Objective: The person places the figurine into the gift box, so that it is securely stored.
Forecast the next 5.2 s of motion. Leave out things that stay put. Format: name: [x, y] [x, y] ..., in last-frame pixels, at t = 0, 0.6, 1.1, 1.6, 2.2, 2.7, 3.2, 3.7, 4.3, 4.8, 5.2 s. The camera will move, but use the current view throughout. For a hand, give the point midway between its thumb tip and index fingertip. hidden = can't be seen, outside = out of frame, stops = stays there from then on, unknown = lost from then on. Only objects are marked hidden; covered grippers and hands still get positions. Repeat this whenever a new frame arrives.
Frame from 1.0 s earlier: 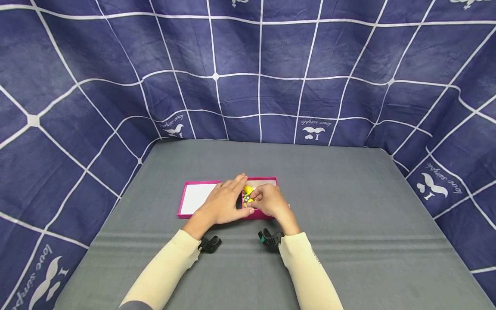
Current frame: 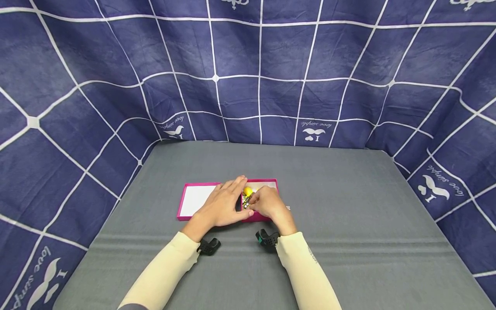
right hand: [246, 208] [246, 203] [248, 185] [267, 174] [293, 171] [303, 178] [288, 193] [284, 207] [280, 212] stops

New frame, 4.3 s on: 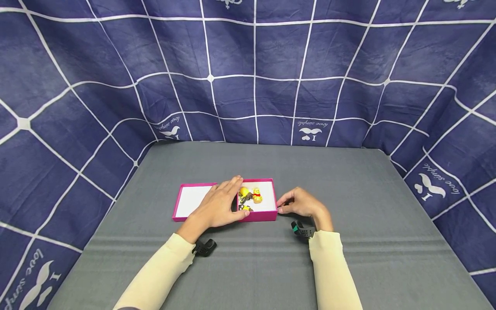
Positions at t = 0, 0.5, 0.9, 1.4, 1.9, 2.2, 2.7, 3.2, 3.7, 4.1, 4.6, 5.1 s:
small silver trinket: [279, 209] [280, 209] [280, 207] [282, 200] [286, 187] [287, 183] [285, 176] [273, 180] [270, 180] [266, 181] [262, 186] [259, 191]
right hand: [276, 212] [278, 213] [279, 211] [281, 203] [284, 191] [284, 186] [283, 179] [271, 183] [268, 181] [265, 183] [260, 188] [257, 192]

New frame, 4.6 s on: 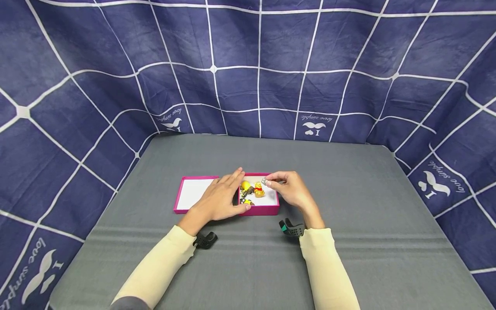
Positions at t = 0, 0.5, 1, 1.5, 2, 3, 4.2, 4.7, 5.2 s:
small silver trinket: [265, 181] [262, 186] [258, 194] [258, 199] [259, 201] stops
right hand: [263, 183] [260, 187] [256, 196] [256, 202] [257, 203] [258, 205] [255, 203] [260, 190] [267, 181]

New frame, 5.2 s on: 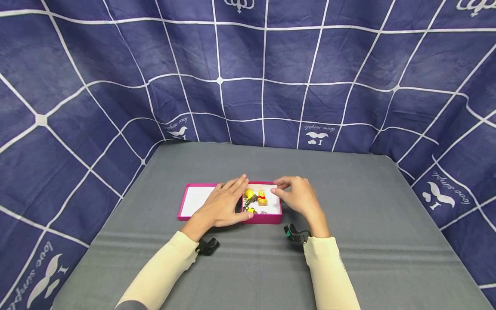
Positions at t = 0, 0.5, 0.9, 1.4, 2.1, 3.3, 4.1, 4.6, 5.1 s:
left hand: [248, 198] [245, 189] [226, 180] [204, 182] [175, 178] [179, 191] [183, 194] [181, 191] [177, 185]
right hand: [271, 188] [259, 186] [247, 187] [226, 193] [203, 202] [208, 205] [210, 207] [209, 206] [206, 202]

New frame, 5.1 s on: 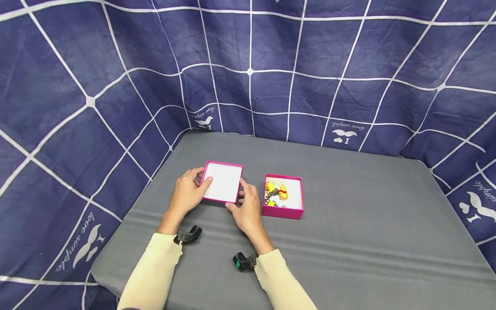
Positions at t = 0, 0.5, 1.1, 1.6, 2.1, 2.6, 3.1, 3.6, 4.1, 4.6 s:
pink gift box lid with white lining: [222, 183] [225, 175] [245, 160] [268, 154] [283, 152] [286, 150] [289, 150] stops
left hand: [203, 173] [207, 165] [227, 153] [250, 146] [264, 147] [265, 148] [268, 150] [268, 153] [268, 156] [268, 162]
right hand: [230, 192] [233, 187] [254, 174] [278, 169] [292, 168] [294, 170] [299, 168] [301, 168] [305, 166] [306, 166]

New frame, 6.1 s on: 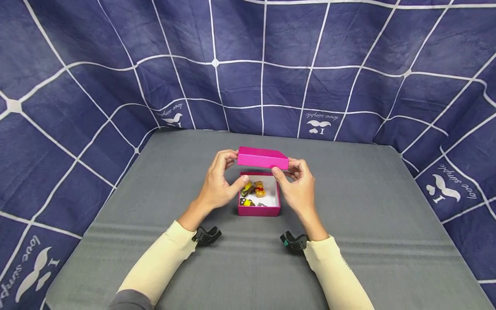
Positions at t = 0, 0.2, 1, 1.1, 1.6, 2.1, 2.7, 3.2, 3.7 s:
pink gift box lid with white lining: [262, 158] [264, 158] [262, 166] [262, 167] [261, 176] [259, 182] [260, 183] stops
left hand: [240, 167] [241, 168] [239, 175] [238, 177] [237, 189] [235, 197] [236, 199] stops
right hand: [277, 167] [279, 168] [276, 178] [275, 180] [275, 191] [273, 199] [274, 201] stops

